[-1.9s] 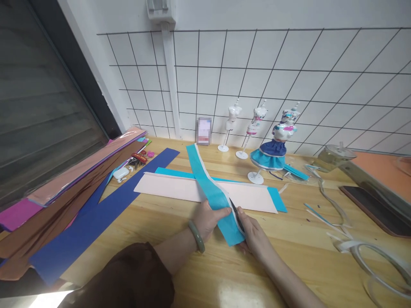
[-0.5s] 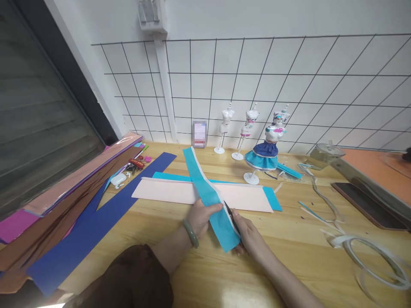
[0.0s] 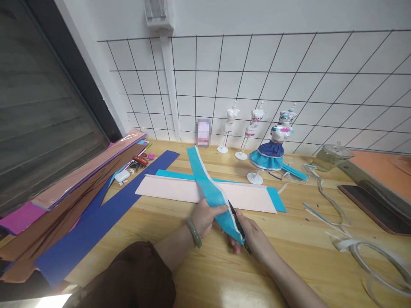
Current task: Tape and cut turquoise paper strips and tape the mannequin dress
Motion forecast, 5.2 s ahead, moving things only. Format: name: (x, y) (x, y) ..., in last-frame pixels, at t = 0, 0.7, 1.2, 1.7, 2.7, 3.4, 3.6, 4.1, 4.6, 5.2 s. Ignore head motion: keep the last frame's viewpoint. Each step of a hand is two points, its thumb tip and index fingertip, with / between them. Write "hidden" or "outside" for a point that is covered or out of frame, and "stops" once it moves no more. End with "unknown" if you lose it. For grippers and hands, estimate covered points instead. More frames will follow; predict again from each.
turquoise paper strip with white taped edge: (213, 195) (213, 196) (216, 200) (217, 203) (219, 203) (219, 204) (219, 204) (219, 206) stops
right hand: (239, 209)/(232, 239) (240, 209)/(237, 246) (237, 209)/(235, 236) (235, 209)/(230, 231) (235, 209)/(229, 226) (237, 210)/(224, 224) (237, 211)/(225, 225) (235, 210)/(227, 224) (235, 211)/(227, 228) (235, 210)/(230, 230)

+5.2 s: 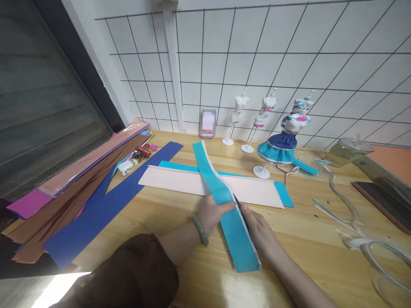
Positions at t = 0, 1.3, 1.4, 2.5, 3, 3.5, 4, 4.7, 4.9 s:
turquoise paper strip with white taped edge: (225, 201) (229, 212) (229, 213) (231, 217) (231, 220) (228, 219) (222, 212) stops
black scissors: (242, 214) (242, 213) (242, 213) (241, 211) (240, 211) (242, 216) (236, 210) (237, 215) (235, 209)
left hand: (237, 202)/(233, 196) (237, 202)/(233, 197) (237, 203)/(233, 198) (237, 203)/(233, 198) (238, 202)/(233, 198) (239, 201)/(233, 196) (228, 192)/(225, 184) (224, 185)/(220, 179) (229, 190)/(225, 184)
right hand: (241, 204)/(234, 223) (244, 203)/(229, 217) (244, 203)/(229, 216) (242, 204)/(233, 222) (242, 204)/(232, 218) (243, 203)/(241, 233) (229, 213)/(235, 228) (227, 218)/(235, 230) (235, 209)/(239, 230)

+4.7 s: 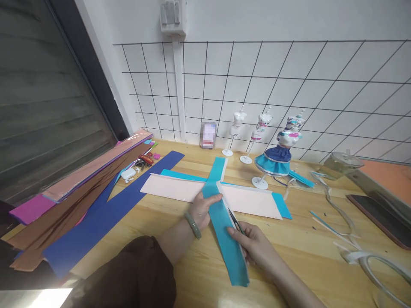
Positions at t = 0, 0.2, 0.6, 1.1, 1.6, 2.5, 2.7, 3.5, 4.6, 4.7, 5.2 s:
turquoise paper strip with white taped edge: (221, 220) (222, 222) (223, 225) (227, 230) stops
left hand: (224, 194)/(221, 189) (229, 199)/(225, 193) (231, 201)/(226, 194) (235, 207)/(230, 200) (237, 210)/(230, 202) (237, 210)/(230, 203) (237, 209)/(230, 203) (236, 209)/(231, 203) (235, 208)/(231, 201) (235, 208)/(231, 201) (238, 211)/(233, 204)
right hand: (227, 227)/(235, 240) (235, 218)/(239, 240) (238, 216)/(238, 245) (239, 217)/(234, 239) (240, 215)/(225, 226) (239, 215)/(229, 233) (239, 215)/(230, 234) (237, 214)/(230, 233) (236, 216)/(229, 232) (236, 216)/(229, 231) (239, 215)/(236, 238)

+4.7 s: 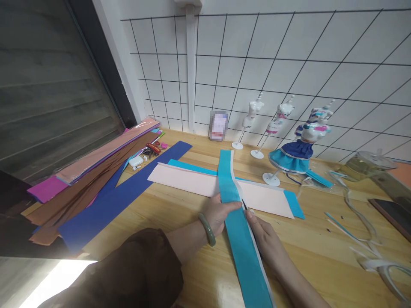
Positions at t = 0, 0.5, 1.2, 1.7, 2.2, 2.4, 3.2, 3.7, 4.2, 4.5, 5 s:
left hand: (245, 203)/(241, 196) (249, 207)/(243, 199) (253, 210)/(247, 203) (252, 209)/(248, 203) (247, 203)/(242, 195) (249, 206)/(243, 197) stops
right hand: (246, 211)/(237, 226) (249, 210)/(244, 233) (253, 208)/(240, 226) (251, 209)/(243, 227) (249, 211)/(250, 237) (250, 210)/(243, 229) (250, 209)/(247, 235) (249, 209)/(241, 230) (249, 209)/(242, 229) (248, 210)/(242, 229) (246, 211)/(246, 232)

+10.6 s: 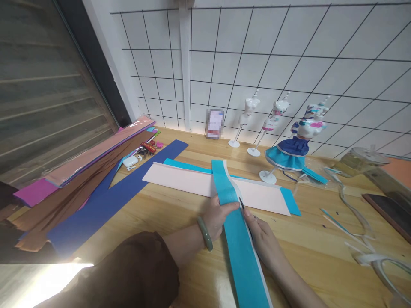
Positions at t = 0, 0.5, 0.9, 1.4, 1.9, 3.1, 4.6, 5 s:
right hand: (243, 210)/(238, 228) (244, 210)/(239, 230) (245, 209)/(239, 230) (244, 209)/(241, 229) (244, 210)/(238, 229) (243, 209)/(237, 227) (244, 210)/(247, 240) (245, 210)/(247, 240)

